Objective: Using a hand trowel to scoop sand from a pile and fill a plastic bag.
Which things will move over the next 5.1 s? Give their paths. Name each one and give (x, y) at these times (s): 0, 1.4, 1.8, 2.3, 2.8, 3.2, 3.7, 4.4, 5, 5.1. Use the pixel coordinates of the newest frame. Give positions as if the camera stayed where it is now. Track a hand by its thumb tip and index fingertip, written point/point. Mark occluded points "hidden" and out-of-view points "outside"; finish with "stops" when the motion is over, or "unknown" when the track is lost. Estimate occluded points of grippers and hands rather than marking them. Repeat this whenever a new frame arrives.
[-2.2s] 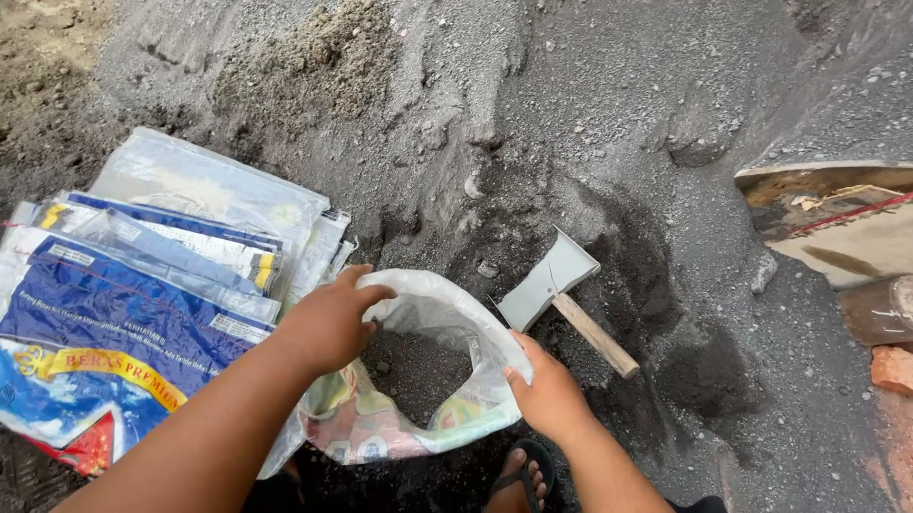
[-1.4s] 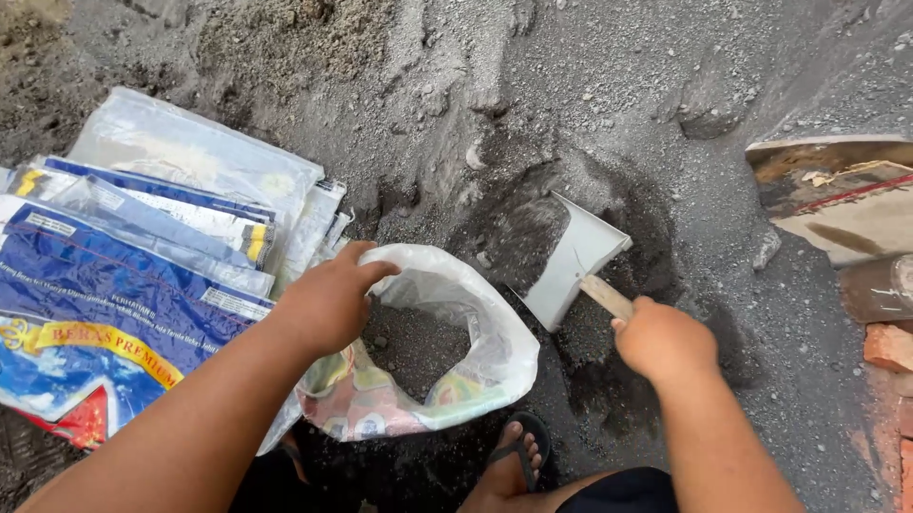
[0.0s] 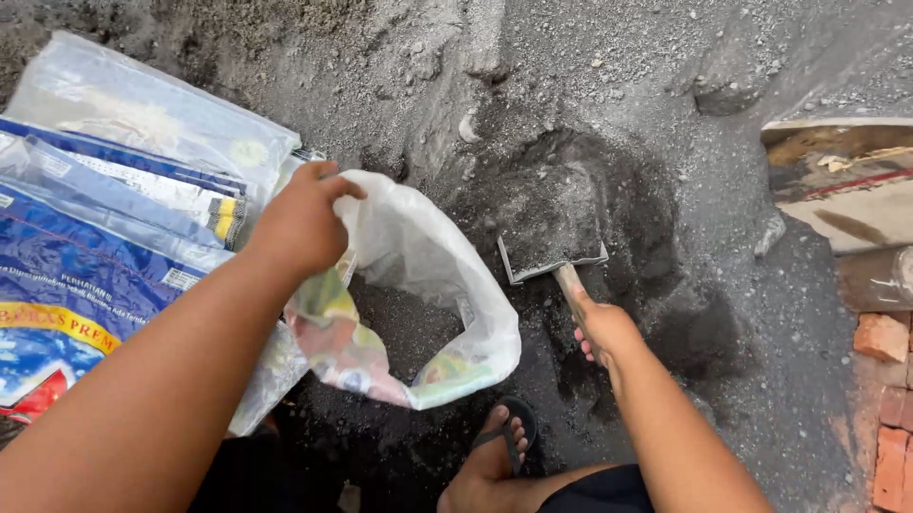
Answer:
metal scoop trowel with wooden handle: (556, 249) (492, 279) (471, 242) (619, 270) (614, 379) (563, 283) (574, 262) (462, 245) (476, 216) (541, 196)
open plastic sack with rolled rim: (402, 292) (399, 289) (401, 287) (408, 279) (371, 258) (383, 261) (382, 258) (362, 272) (370, 262) (370, 258)
left hand: (329, 221)/(357, 201) (358, 228)/(394, 177) (330, 218)/(366, 149) (339, 314)/(328, 282) (266, 220)/(253, 212) (323, 221)/(284, 190) (309, 258)/(342, 197) (335, 267)/(347, 164) (293, 243)/(317, 168) (292, 246)/(320, 173)
right hand: (579, 290)/(574, 320) (559, 305)/(605, 312) (544, 292)/(613, 294) (668, 327)/(668, 360) (656, 439)/(657, 465) (588, 319)/(582, 348) (628, 314)/(631, 352) (532, 304)/(575, 293) (557, 294)/(603, 278) (611, 286)/(652, 280)

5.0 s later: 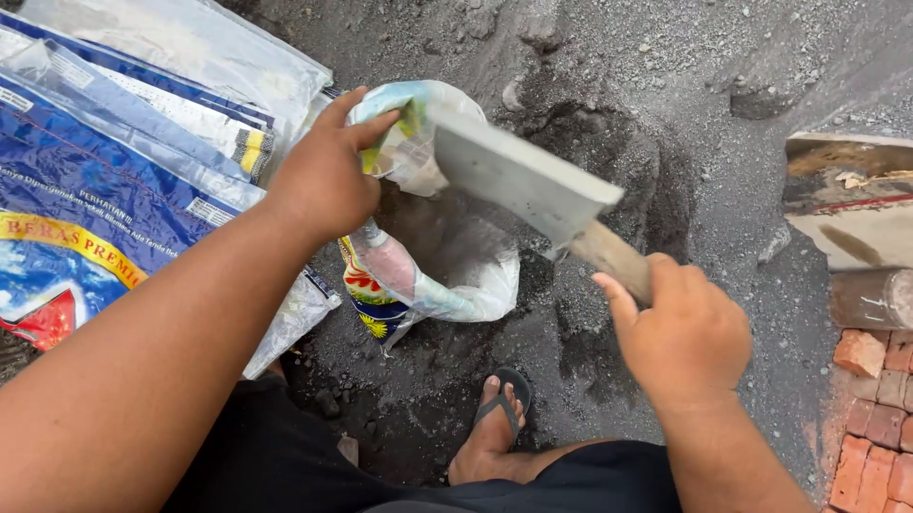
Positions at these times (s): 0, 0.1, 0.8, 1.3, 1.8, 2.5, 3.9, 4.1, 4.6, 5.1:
metal scoop trowel with wooden handle: (539, 192) (597, 186) (645, 322) (590, 253) (609, 235) (531, 224) (551, 177) (605, 203) (661, 366) (620, 366)
open plastic sack with rolled rim: (428, 221) (428, 217) (437, 196) (435, 205) (433, 203) (416, 218) (421, 205) (426, 199) (411, 183) (409, 196)
left hand: (358, 189)/(394, 119) (356, 191)/(395, 124) (381, 206)/(392, 132) (373, 213)/(374, 154) (379, 229)/(368, 139) (405, 231)/(393, 126) (378, 208)/(356, 116) (379, 212)/(360, 122) (413, 283)/(411, 278) (428, 313)/(420, 299)
right hand: (608, 279)/(657, 269) (655, 282)/(692, 283) (684, 366)/(693, 412) (601, 274)/(584, 310) (617, 294)/(617, 319) (585, 300)/(606, 297) (624, 274)/(648, 233) (648, 303)/(660, 285) (684, 432)/(698, 444) (637, 408)/(648, 424)

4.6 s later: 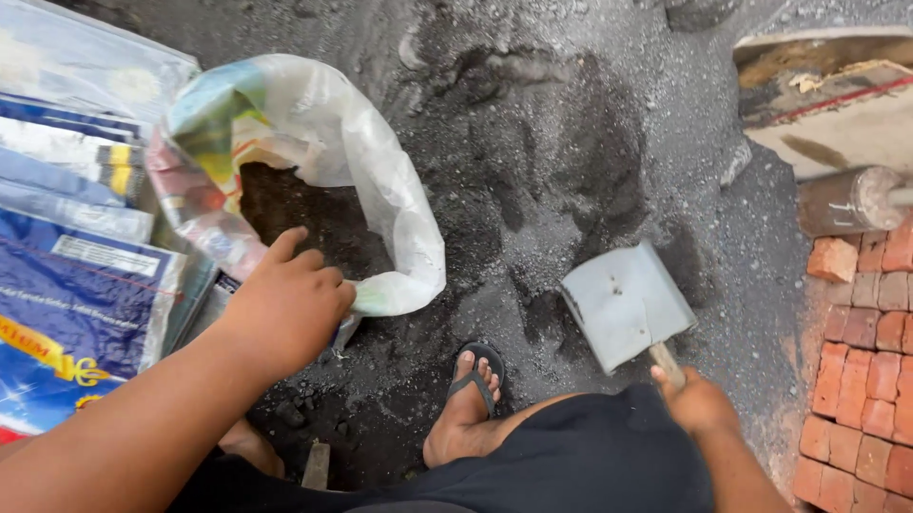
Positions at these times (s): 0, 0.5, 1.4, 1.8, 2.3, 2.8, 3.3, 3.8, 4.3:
metal scoop trowel with wooden handle: (632, 309) (591, 318) (551, 233) (471, 199) (366, 185) (404, 151) (619, 247) (581, 249) (570, 218)
open plastic sack with rolled rim: (300, 192) (300, 209) (311, 214) (300, 221) (298, 230) (290, 227) (299, 210) stops
left hand: (331, 306)/(328, 301) (353, 338)/(343, 323) (263, 272)/(181, 180) (258, 261)/(197, 176) (225, 271)/(176, 175) (226, 262)/(172, 165) (243, 261)/(182, 168) (247, 275)/(182, 187) (245, 276)/(182, 190)
right hand: (661, 372)/(677, 378) (612, 359)/(626, 370) (591, 296)/(602, 298) (539, 268)/(557, 253) (475, 238)/(492, 191) (521, 230)/(539, 185) (646, 315)/(667, 324) (593, 288)/(611, 303) (579, 253)/(593, 269)

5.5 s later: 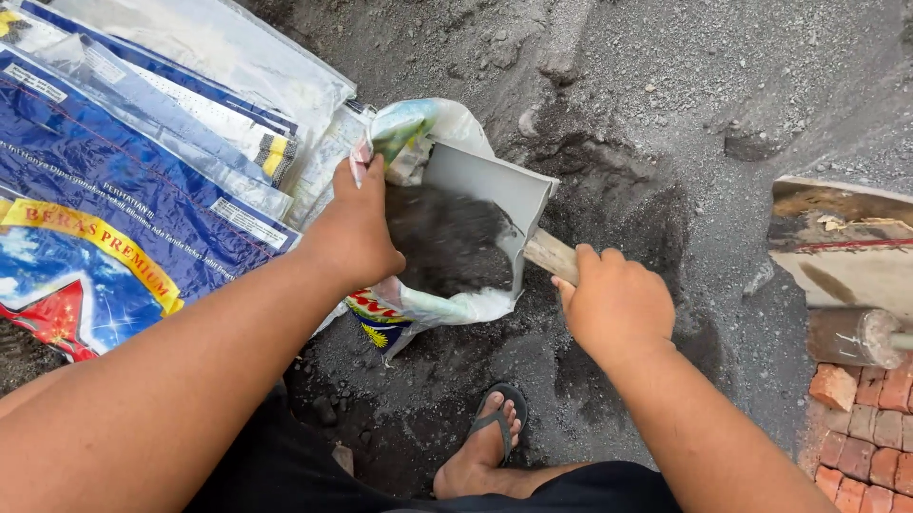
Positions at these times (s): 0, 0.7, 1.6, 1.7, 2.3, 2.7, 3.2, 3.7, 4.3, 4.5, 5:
metal scoop trowel with wooden handle: (492, 221) (575, 187) (539, 284) (538, 281) (612, 240) (549, 229) (493, 224) (500, 205) (626, 232) (629, 291) (592, 352)
left hand: (394, 254)/(372, 160) (387, 249)/(363, 156) (384, 254)/(363, 169) (383, 253)/(361, 168) (386, 249)/(369, 165) (392, 254)/(373, 160) (390, 255)/(373, 157) (390, 254)/(376, 158) (385, 254)/(379, 181) (384, 257)/(377, 186) (376, 270)/(378, 185)
right hand: (565, 287)/(589, 255) (637, 298)/(662, 260) (535, 308)/(543, 328) (537, 306)/(546, 324) (623, 303)/(641, 317) (594, 312)/(619, 311) (565, 298)/(588, 265) (607, 281)/(611, 239) (661, 337)/(678, 315) (662, 365)/(675, 367) (619, 403)/(632, 415)

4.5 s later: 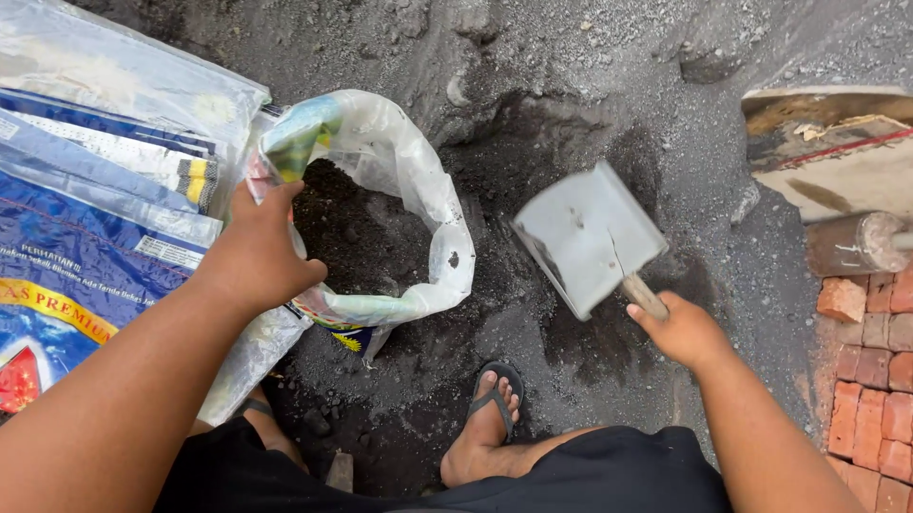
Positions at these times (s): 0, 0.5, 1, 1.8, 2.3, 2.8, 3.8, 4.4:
metal scoop trowel with wooden handle: (593, 242) (573, 309) (521, 235) (490, 201) (427, 182) (553, 169) (605, 266) (575, 222)
open plastic sack with rolled rim: (365, 221) (364, 216) (360, 219) (357, 224) (375, 220) (374, 230) (380, 248) (378, 243)
left hand: (311, 264)/(292, 191) (307, 279)/(290, 191) (301, 279)/(283, 191) (315, 264)/(283, 166) (311, 265)/(280, 159) (324, 255)/(287, 167) (300, 239)/(314, 221) (303, 234)/(316, 213)
right hand: (636, 312)/(652, 311) (606, 355)/(623, 364) (540, 270)/(556, 284) (558, 259)/(582, 242) (560, 220)/(551, 183) (597, 265)/(613, 249) (623, 307)/(636, 325) (581, 263)/(598, 276)

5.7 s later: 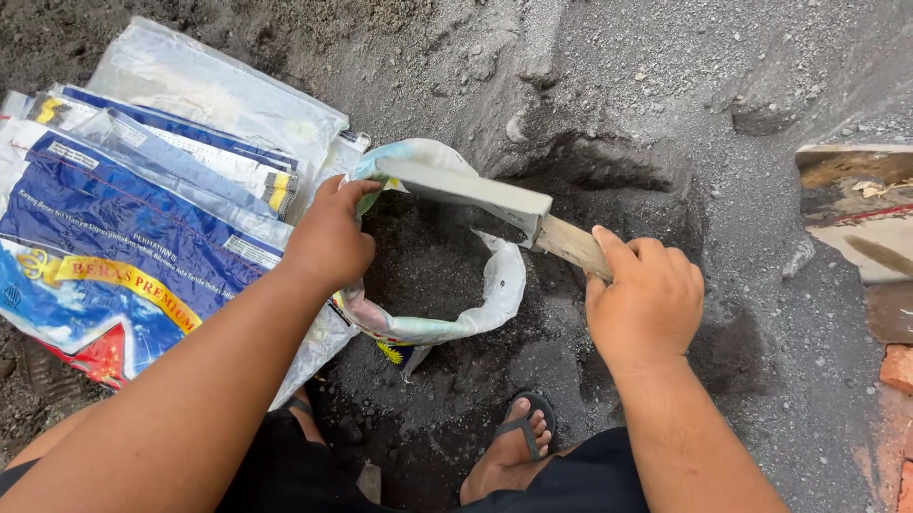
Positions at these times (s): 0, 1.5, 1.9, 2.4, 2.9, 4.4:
metal scoop trowel with wooden handle: (499, 211) (633, 374) (596, 333) (590, 305) (591, 259) (492, 227)
left hand: (357, 237)/(370, 188) (380, 238)/(363, 214) (384, 244)/(369, 216) (380, 235)/(369, 201) (359, 240)/(386, 186) (353, 226)/(368, 186)
right hand: (605, 277)/(599, 238) (667, 422)/(686, 435) (600, 362)/(616, 382) (602, 350)/(615, 360) (622, 326)/(638, 327) (632, 264)/(620, 237)

